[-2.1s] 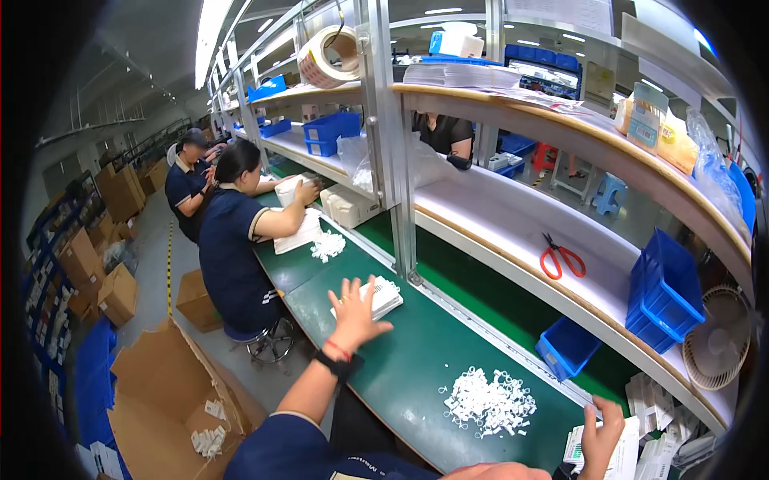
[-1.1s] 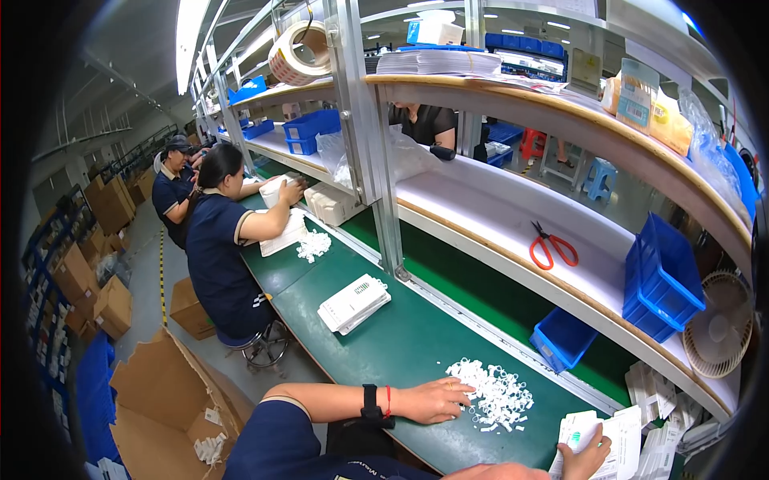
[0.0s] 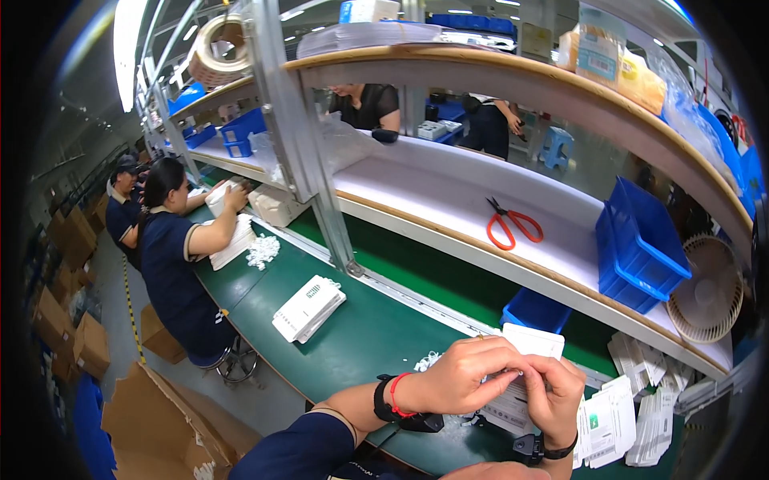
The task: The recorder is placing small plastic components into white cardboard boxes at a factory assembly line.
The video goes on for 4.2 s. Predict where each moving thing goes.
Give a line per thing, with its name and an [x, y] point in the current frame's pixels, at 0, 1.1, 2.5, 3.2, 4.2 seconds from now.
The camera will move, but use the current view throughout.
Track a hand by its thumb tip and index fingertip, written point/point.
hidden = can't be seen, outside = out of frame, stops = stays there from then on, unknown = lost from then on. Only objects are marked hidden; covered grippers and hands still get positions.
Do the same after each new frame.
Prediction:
white cardboard battery box: [521, 378] [527, 371] [521, 375] [513, 374] [504, 376]
small white plastic hang hook: hidden [515, 362] hidden [504, 337] [505, 351]
left hand: [511, 378]/[526, 369] [515, 368]/[515, 358] [514, 341]/[511, 337] [503, 340]/[504, 337] [509, 354]/[509, 350]
right hand: [526, 370]/[524, 361] [523, 369]/[527, 364] [535, 359]/[557, 316] [512, 362]/[515, 333] [516, 384]/[522, 352]

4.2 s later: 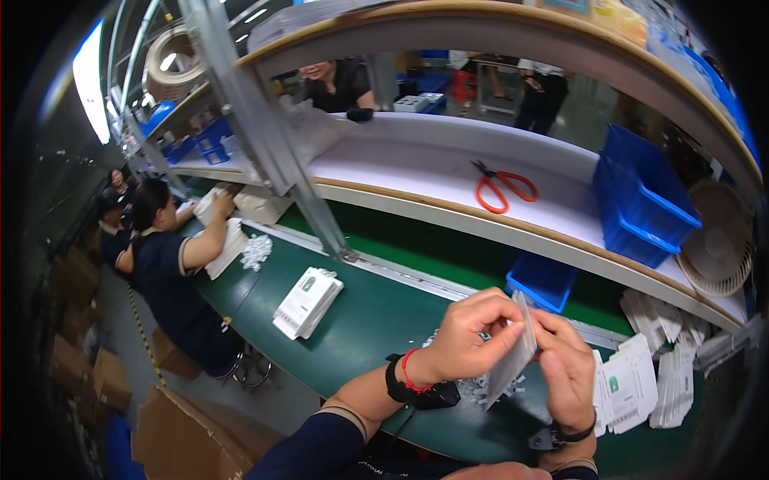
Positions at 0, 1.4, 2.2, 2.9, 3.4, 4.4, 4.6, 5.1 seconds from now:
white cardboard battery box: [513, 350] [514, 377] [510, 345] [486, 364] [484, 371] [513, 328] [522, 336] [537, 317]
small white plastic hang hook: [511, 323] hidden hidden [487, 324] [483, 326] hidden hidden hidden
left hand: [516, 326]/[515, 321] [525, 366]/[529, 323] [515, 333]/[502, 305] [407, 413]/[541, 331] [403, 393]/[534, 340] [500, 337]/[510, 325] [507, 346]/[509, 341] [529, 360]/[528, 266]
right hand: [527, 357]/[530, 322] [549, 349]/[553, 339] [553, 330]/[553, 319] [494, 384]/[487, 359] [485, 393]/[483, 365] [502, 378]/[502, 360] [509, 384]/[510, 359] [540, 331]/[538, 321]

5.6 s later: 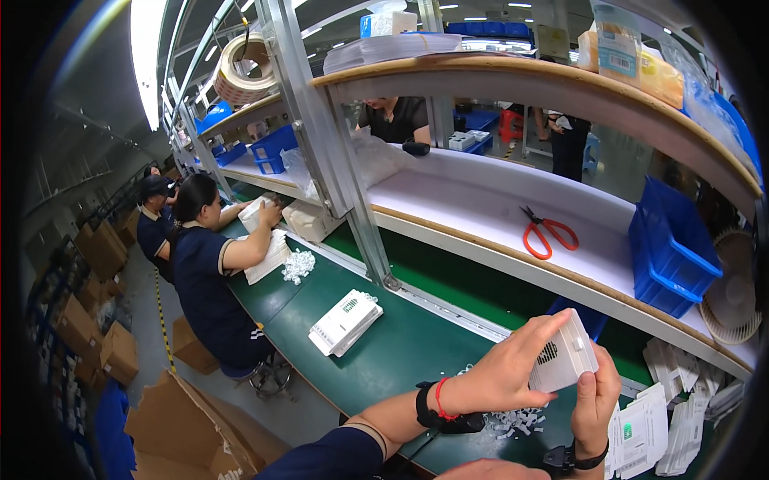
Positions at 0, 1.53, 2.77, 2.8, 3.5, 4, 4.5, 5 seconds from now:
white cardboard battery box: [560, 353] [568, 359] [553, 340] [555, 339] [549, 337] [551, 341] [549, 334] [468, 320]
small white plastic hang hook: hidden hidden [591, 338] [592, 336] [583, 327] [580, 323] [578, 319] [494, 298]
left hand: [551, 390]/[566, 305] [542, 382]/[571, 313] [536, 369]/[546, 302] [536, 368]/[546, 301] [534, 368]/[540, 303] [536, 371]/[543, 305] [540, 363]/[540, 297] [467, 353]/[449, 288]
right hand: [585, 371]/[580, 344] [599, 360]/[605, 362] [588, 354]/[588, 352] [589, 352]/[589, 351] [565, 352]/[576, 349] [561, 350]/[577, 318] [553, 354]/[575, 323] [555, 370]/[604, 319]

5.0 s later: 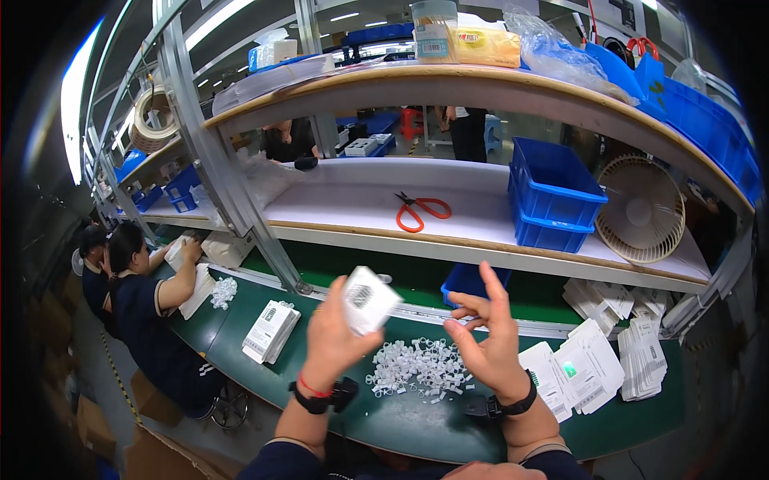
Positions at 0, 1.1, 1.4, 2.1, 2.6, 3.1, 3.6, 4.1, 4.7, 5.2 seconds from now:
white cardboard battery box: [544, 380] [540, 375] [543, 375] [542, 325] [455, 336] [440, 328] [450, 327] [458, 326] [445, 326] [432, 324]
small white plastic hang hook: hidden hidden hidden hidden [446, 315] [442, 317] [454, 311] [456, 310] [429, 295] [428, 298]
left hand: [376, 332]/[344, 278] [382, 363]/[392, 348] [382, 358]/[387, 356] [408, 335]/[411, 332] [436, 324]/[435, 314] [435, 323]/[441, 309] [453, 323]/[454, 308] [455, 314]/[451, 307] [438, 297]/[435, 296] [433, 298]/[431, 296]
right hand: [449, 324]/[482, 269] [534, 382]/[558, 355] [538, 385]/[563, 356] [569, 311]/[591, 273] [459, 322]/[459, 314] [449, 316]/[447, 309] [467, 309]/[463, 302] [472, 308]/[467, 302] [454, 313]/[449, 293] [443, 325]/[445, 288]

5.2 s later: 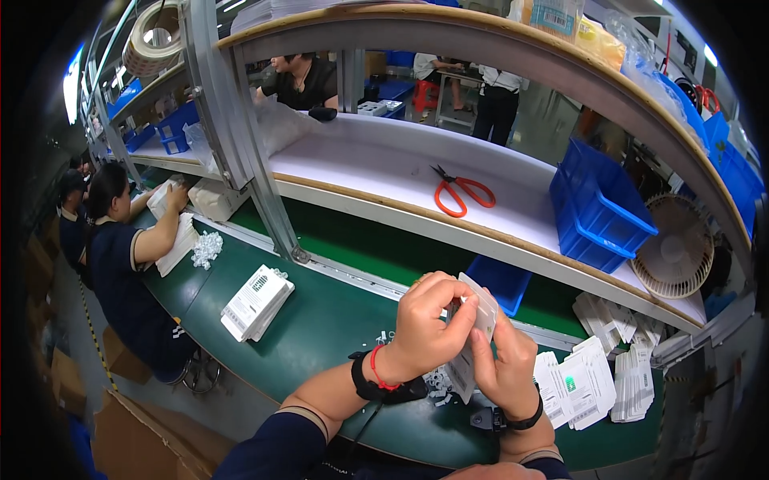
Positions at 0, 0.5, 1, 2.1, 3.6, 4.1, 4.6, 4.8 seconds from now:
white cardboard battery box: [471, 334] [485, 333] [475, 358] [452, 346] [496, 314] [485, 329] [495, 322] [483, 313]
small white plastic hang hook: [464, 299] [484, 334] hidden [447, 298] hidden hidden hidden hidden
left hand: [470, 299]/[468, 297] [486, 335]/[485, 328] [496, 374]/[504, 290] [389, 401]/[504, 303] [477, 323]/[484, 323] [468, 322]/[482, 325] [484, 324]/[478, 307] [478, 315]/[478, 256]
right hand: [476, 332]/[486, 291] [498, 342]/[503, 335] [514, 351]/[534, 358] [467, 364]/[456, 351] [479, 354]/[477, 345] [476, 367]/[473, 349] [511, 336]/[507, 311] [513, 324]/[507, 308]

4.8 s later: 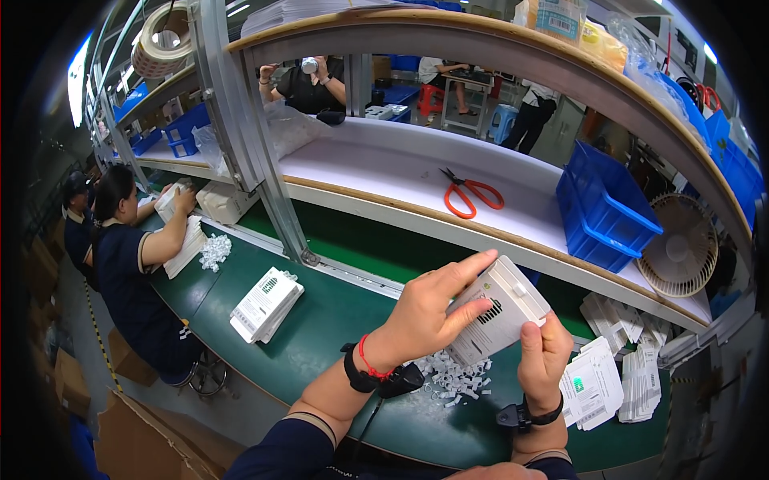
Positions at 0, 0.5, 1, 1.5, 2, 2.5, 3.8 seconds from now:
white cardboard battery box: [494, 312] [492, 300] [495, 307] [480, 304] [469, 309] [516, 311] [510, 291]
small white plastic hang hook: hidden hidden hidden [506, 292] [531, 310] hidden hidden
left hand: [489, 314]/[488, 256] [499, 338]/[496, 250] [489, 335]/[498, 270] [480, 329]/[502, 261] [491, 336]/[531, 291] [485, 341]/[510, 269] [486, 322]/[489, 247]
right hand: [523, 322]/[517, 308] [513, 325]/[509, 299] [527, 325]/[530, 282] [503, 324]/[502, 294] [516, 316]/[526, 296] [565, 309]/[561, 306] [531, 312]/[550, 271]

